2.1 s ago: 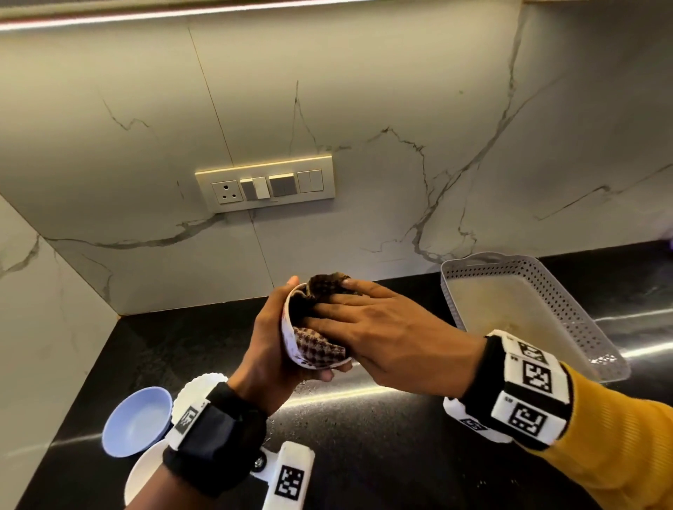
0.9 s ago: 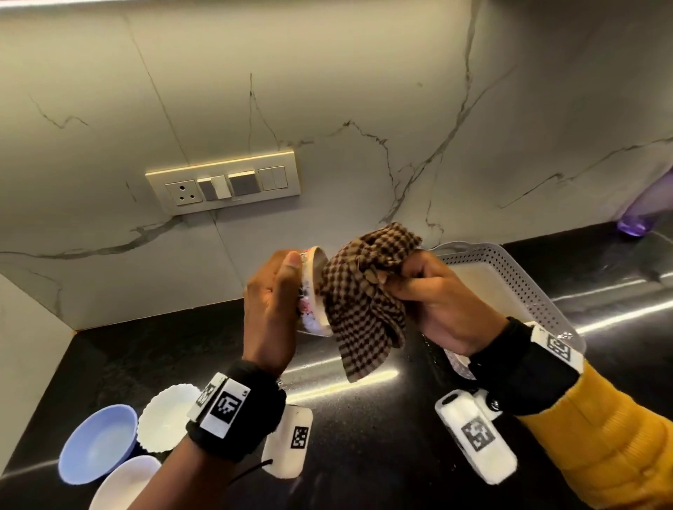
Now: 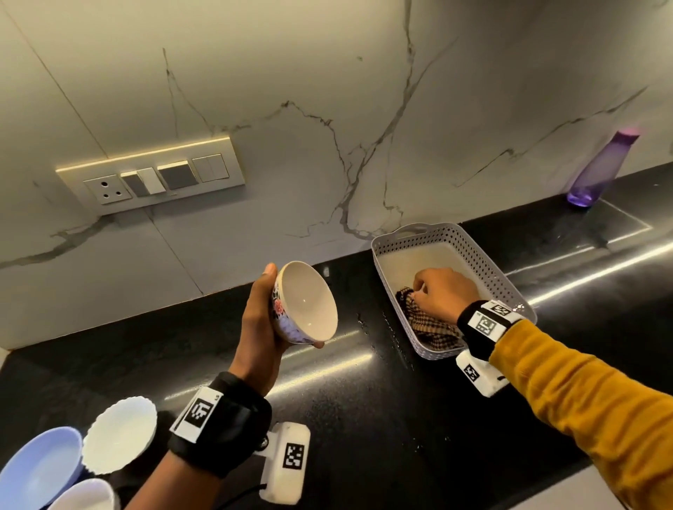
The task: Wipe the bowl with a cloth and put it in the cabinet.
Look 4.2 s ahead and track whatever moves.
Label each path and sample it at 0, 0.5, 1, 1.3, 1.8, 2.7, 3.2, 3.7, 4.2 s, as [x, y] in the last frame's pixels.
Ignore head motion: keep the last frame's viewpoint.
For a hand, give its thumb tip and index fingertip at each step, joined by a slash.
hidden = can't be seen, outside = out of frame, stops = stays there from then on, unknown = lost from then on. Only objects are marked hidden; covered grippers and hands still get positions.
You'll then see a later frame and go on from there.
white floral bowl: [304, 304] [258, 265] hidden hidden hidden outside outside outside hidden
left hand: [275, 268]/[307, 272] [204, 228]/[262, 227] unknown
right hand: [412, 292]/[414, 290] [254, 369]/[224, 182] unknown

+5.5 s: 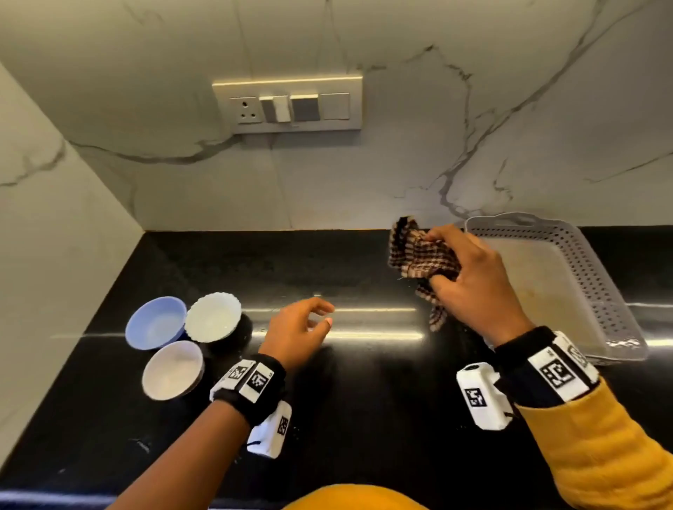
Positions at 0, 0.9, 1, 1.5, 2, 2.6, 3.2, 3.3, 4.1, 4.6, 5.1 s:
brown checkered cloth: [421, 263] [265, 282] [267, 280] [229, 287] [192, 259] [204, 272] [219, 279] [219, 262] [221, 258] [256, 316] [213, 242]
white scalloped bowl: [213, 318] [229, 315] [241, 314] [222, 309] [189, 281] [201, 266] [208, 247] [206, 250] [213, 248] [208, 243] [187, 208]
left hand: [332, 320]/[337, 312] [245, 342]/[220, 287] [253, 346]/[232, 283] [251, 331]/[217, 260] [163, 248]/[231, 241] [164, 235]/[234, 243] [188, 226]/[237, 237] [194, 220]/[245, 236] [194, 224]/[247, 234] [212, 231]/[238, 227] [174, 196]/[219, 201]
right hand: [439, 276]/[430, 240] [282, 292]/[268, 258] [286, 290]/[270, 255] [262, 295]/[236, 271] [220, 297]/[193, 267] [234, 331]/[196, 280] [249, 316]/[204, 259] [262, 301]/[214, 254] [206, 298]/[214, 261] [194, 214]/[217, 247] [204, 233]/[200, 217]

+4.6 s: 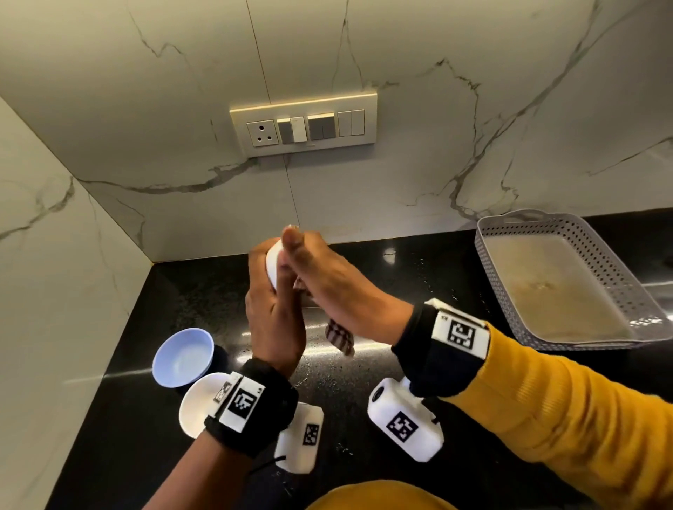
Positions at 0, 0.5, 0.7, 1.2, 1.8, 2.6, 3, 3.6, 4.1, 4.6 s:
brown checkered cloth: [339, 334] [283, 263] [280, 246] [309, 259] [295, 273] [276, 298] [287, 287] [325, 259] [340, 245] [305, 223]
white scalloped bowl: [277, 265] [256, 232] [269, 224] [281, 235] [269, 263] [252, 288] [264, 275] [288, 277] [313, 276] [290, 274]
left hand: [281, 253]/[294, 247] [248, 221]/[275, 222] [246, 224]/[293, 213] [279, 225]/[314, 238] [249, 227]/[313, 244] [245, 236]/[297, 260] [254, 232]/[310, 264] [260, 241]/[312, 244] [295, 234]/[325, 257] [269, 241]/[293, 250]
right hand: [282, 238]/[281, 268] [277, 256]/[265, 240] [277, 270]/[276, 235] [295, 253]/[297, 238] [290, 292]/[282, 253] [277, 324]/[259, 277] [275, 306]/[264, 260] [307, 268]/[297, 246] [323, 233]/[316, 240] [318, 257]/[311, 212]

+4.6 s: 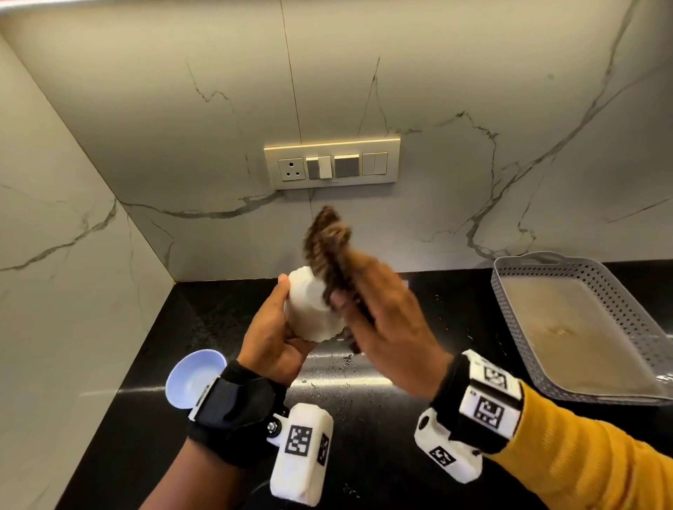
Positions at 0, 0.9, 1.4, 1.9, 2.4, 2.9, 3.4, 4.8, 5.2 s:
brown checkered cloth: [331, 258] [317, 274] [331, 247] [305, 273] [315, 281] [472, 310] [570, 351] hidden hidden
white scalloped bowl: [311, 304] [286, 268] [313, 289] [343, 301] [370, 312] [398, 323] [489, 321] hidden outside
left hand: [294, 271]/[314, 281] [249, 270]/[310, 261] [264, 252]/[313, 251] [266, 251]/[330, 255] [280, 261]/[344, 265] [350, 283]/[385, 287] [456, 288]/[476, 290] outside outside
right hand: [342, 290]/[337, 248] [334, 326]/[318, 282] [348, 258]/[333, 236] [326, 297]/[309, 264] [323, 331]/[310, 293] [464, 296]/[457, 307] [551, 333]/[546, 329] unknown

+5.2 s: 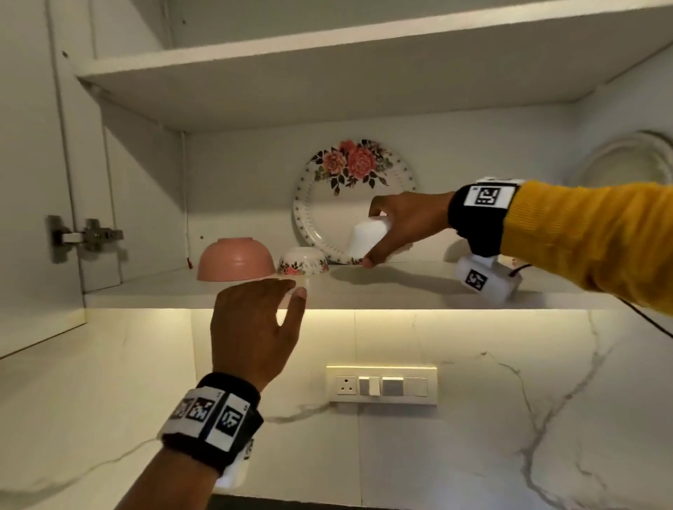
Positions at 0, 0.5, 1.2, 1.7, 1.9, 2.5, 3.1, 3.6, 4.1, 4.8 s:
white scalloped bowl: [373, 240] [356, 259] [356, 261] [356, 261] [356, 261] hidden hidden hidden hidden hidden
left hand: [300, 292]/[295, 294] [295, 296]/[290, 294] [295, 295]/[290, 292] [417, 368]/[427, 386] [494, 490]/[492, 508] outside outside outside outside outside/[325, 498]
right hand: [366, 262]/[372, 222] [350, 277]/[360, 260] [321, 246]/[330, 223] [435, 359]/[435, 364] [520, 480]/[526, 486] outside outside outside outside outside

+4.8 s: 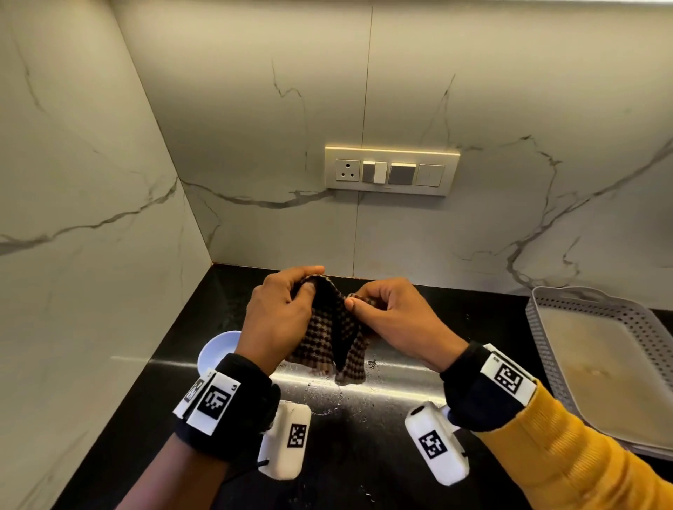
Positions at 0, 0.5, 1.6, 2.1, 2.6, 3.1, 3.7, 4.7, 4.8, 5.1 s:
brown checkered cloth: [331, 329] [334, 329] [351, 303] [342, 317] [342, 310] [330, 311] [280, 312] [269, 357] [277, 354] [325, 346]
white floral bowl: [247, 411] [247, 411] [247, 411] [247, 411] [247, 411] [247, 411] hidden [265, 413] [279, 409] [313, 373]
left hand: [310, 279]/[323, 264] [320, 284]/[332, 276] [336, 238]/[338, 236] [332, 241]/[322, 248] [325, 266]/[333, 237] [277, 273]/[297, 257] [291, 346]/[297, 329] [281, 450]/[261, 388] [290, 448]/[272, 380] [326, 389]/[327, 351]
right hand: [346, 304]/[350, 318] [344, 296]/[343, 303] [366, 290]/[367, 284] [325, 293]/[330, 300] [359, 306]/[351, 253] [352, 305]/[351, 315] [290, 307]/[296, 298] [297, 350]/[297, 342] [300, 356]/[301, 348] [338, 373]/[325, 363]

